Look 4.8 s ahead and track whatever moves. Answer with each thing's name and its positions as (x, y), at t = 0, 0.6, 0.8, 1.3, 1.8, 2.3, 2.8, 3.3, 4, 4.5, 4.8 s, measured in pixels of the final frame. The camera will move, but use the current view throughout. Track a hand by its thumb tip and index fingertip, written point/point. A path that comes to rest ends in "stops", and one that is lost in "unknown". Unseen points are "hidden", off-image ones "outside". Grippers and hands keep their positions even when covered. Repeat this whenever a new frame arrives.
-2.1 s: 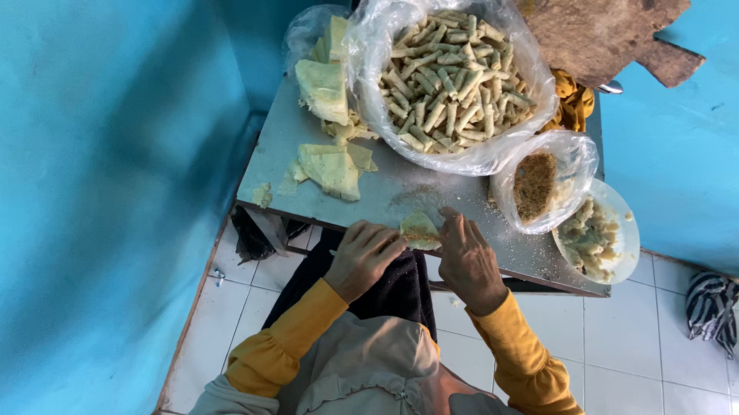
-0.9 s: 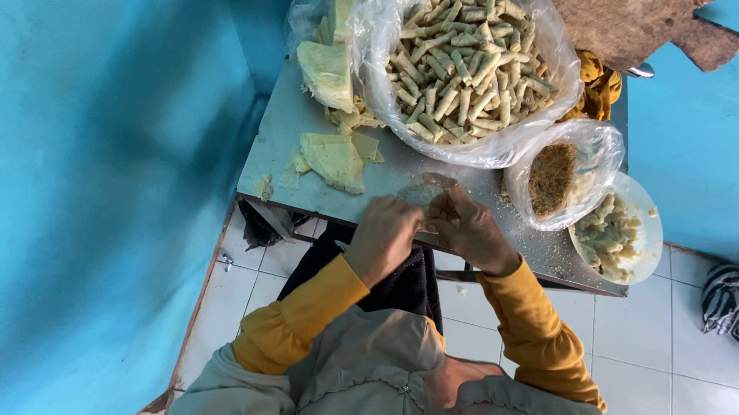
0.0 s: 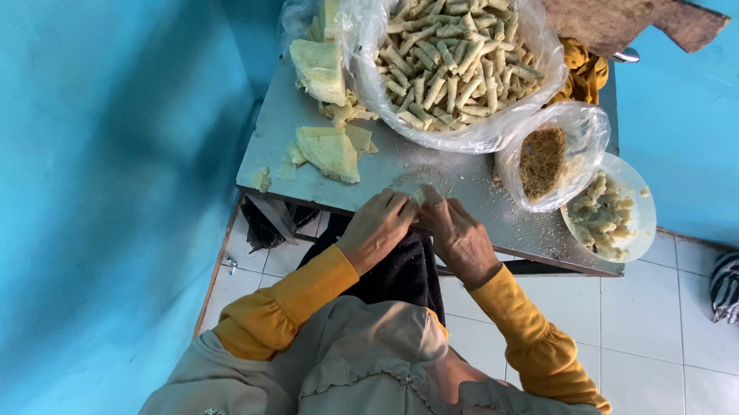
pale yellow spring roll wrapper: (418, 202) (422, 199) (419, 193) (440, 129) hidden hidden hidden hidden hidden hidden hidden
pale yellow spring roll wrapper: hidden hidden hidden (334, 143) (318, 131) (400, 188) (433, 204) (430, 206) (413, 203) stops
left hand: (406, 215)/(409, 205) (406, 221)/(408, 200) (411, 210)/(412, 185) (319, 148)/(315, 119) (299, 146)/(299, 124) (351, 172)/(347, 143) (406, 227)/(410, 215) (405, 228)/(407, 216) (399, 224)/(399, 212) (399, 224)/(401, 209) (395, 221)/(421, 209)
right hand: (430, 213)/(428, 184) (442, 214)/(434, 183) (434, 212)/(431, 177) (425, 154)/(431, 113) (339, 154)/(332, 125) (426, 200)/(417, 176) (580, 254)/(593, 225) (582, 250)/(589, 229) (443, 200)/(429, 170) (438, 206)/(424, 177) (442, 210)/(416, 180)

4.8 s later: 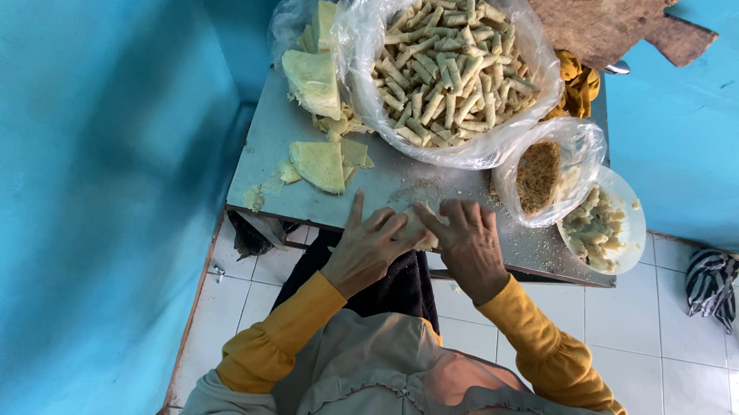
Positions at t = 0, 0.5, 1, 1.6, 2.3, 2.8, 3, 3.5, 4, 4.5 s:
pale yellow spring roll wrapper: (418, 229) (428, 230) (437, 233) (422, 231) (421, 230) (424, 232) (421, 230) (420, 219) (422, 217) (423, 213)
left hand: (396, 243)/(423, 232) (410, 241)/(404, 223) (418, 230)/(410, 220) (394, 227)/(390, 217) (393, 230)/(392, 219) (405, 251)/(416, 236) (405, 251)/(415, 236) (408, 232)/(413, 224) (411, 237)/(417, 223) (414, 224)/(415, 216)
right hand: (444, 233)/(419, 204) (493, 231)/(475, 216) (531, 173)/(538, 157) (541, 160)/(555, 146) (451, 238)/(447, 224) (450, 238)/(450, 212) (445, 239)/(442, 212) (423, 232)/(425, 206) (435, 234)/(442, 212) (431, 230)/(442, 211)

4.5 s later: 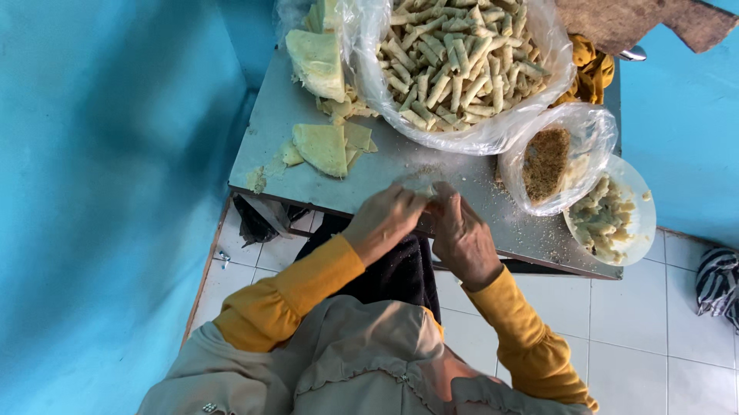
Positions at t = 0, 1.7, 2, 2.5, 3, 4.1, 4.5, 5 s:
pale yellow spring roll wrapper: (321, 148) (321, 148) (314, 135) (408, 159) (422, 202) (417, 210) stops
left hand: (416, 205)/(417, 197) (298, 157)/(291, 133) (293, 158)/(279, 133) (330, 160)/(323, 136) (395, 227)/(396, 216) stops
right hand: (433, 210)/(443, 189) (392, 148)/(394, 107) (329, 145)/(327, 111) (438, 169)/(430, 145) (421, 225)/(413, 179) (441, 218)/(415, 192) (433, 202)/(422, 196) (435, 215)/(413, 183)

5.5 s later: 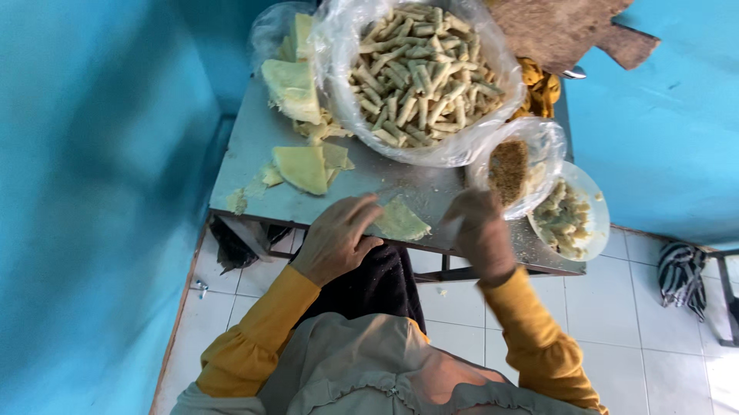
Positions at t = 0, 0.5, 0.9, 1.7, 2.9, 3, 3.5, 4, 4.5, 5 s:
pale yellow spring roll wrapper: (400, 221) (405, 220) (401, 217) (396, 218) (396, 208) (396, 197) (400, 202) (404, 205) (399, 196) (394, 196)
left hand: (382, 240)/(375, 215) (387, 240)/(380, 215) (382, 233)/(371, 207) (375, 220)/(369, 216) (386, 223)/(392, 212) (387, 219)/(392, 208) (388, 222)/(394, 213) (387, 220)/(392, 211) (386, 217)/(389, 205) (388, 205)/(380, 179)
right hand: (461, 216)/(449, 216) (502, 151)/(508, 133) (498, 146)/(512, 128) (425, 224)/(412, 213) (399, 220)/(398, 194) (396, 219)/(395, 183) (405, 213)/(405, 188) (409, 217)/(415, 194) (408, 206)/(414, 180) (412, 210)/(409, 172)

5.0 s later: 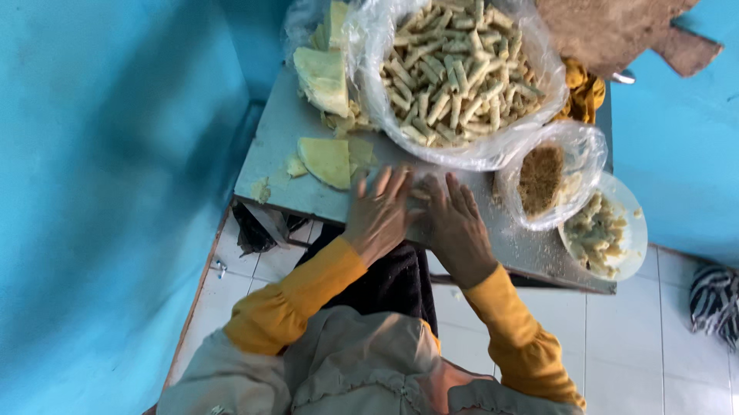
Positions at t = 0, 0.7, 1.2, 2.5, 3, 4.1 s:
pale yellow spring roll wrapper: (327, 160) (327, 160) (328, 142) (419, 225) (421, 226) (415, 226)
left hand: (410, 207)/(404, 180) (292, 161)/(292, 140) (326, 156)/(303, 130) (400, 243)/(401, 233) (401, 244)/(403, 233) (396, 242)/(387, 218)
right hand: (434, 215)/(435, 176) (370, 156)/(361, 124) (342, 153)/(342, 124) (576, 264)/(586, 241) (531, 250)/(523, 231) (545, 184)/(538, 170)

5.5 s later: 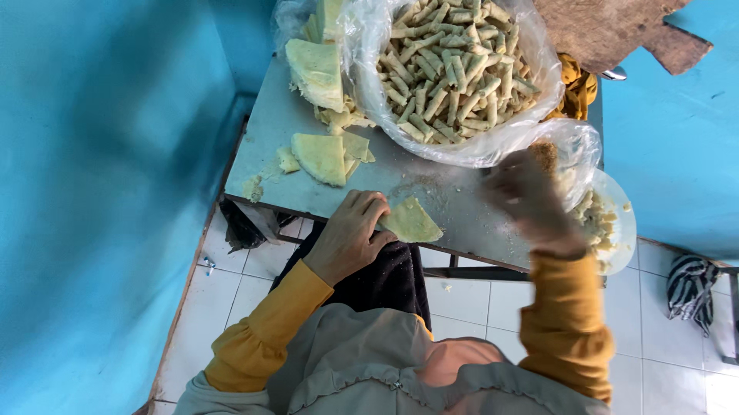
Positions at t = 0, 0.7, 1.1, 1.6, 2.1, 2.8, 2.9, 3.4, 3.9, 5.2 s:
pale yellow spring roll wrapper: (410, 221) (411, 222) (409, 222) (408, 213) (408, 212) (409, 210) (415, 213) (409, 203) (474, 114) hidden
pale yellow spring roll wrapper: hidden hidden hidden hidden hidden hidden (320, 158) (320, 158) (320, 158) (357, 146)
left hand: (392, 237)/(385, 214) (386, 234)/(391, 227) (395, 247)/(401, 225) (397, 227)/(401, 217) (395, 223)/(398, 217) (397, 220)/(398, 214) (400, 217)/(399, 209) (398, 223)/(393, 204) (286, 142)/(289, 118) (362, 170)/(364, 153)
right hand: (482, 194)/(496, 183) (436, 226)/(436, 209) (433, 230)/(432, 203) (411, 220)/(418, 179) (412, 219)/(413, 185) (424, 219)/(430, 190) (423, 214)/(428, 183) (414, 215)/(424, 180) (468, 132)/(474, 96) (376, 171)/(384, 137)

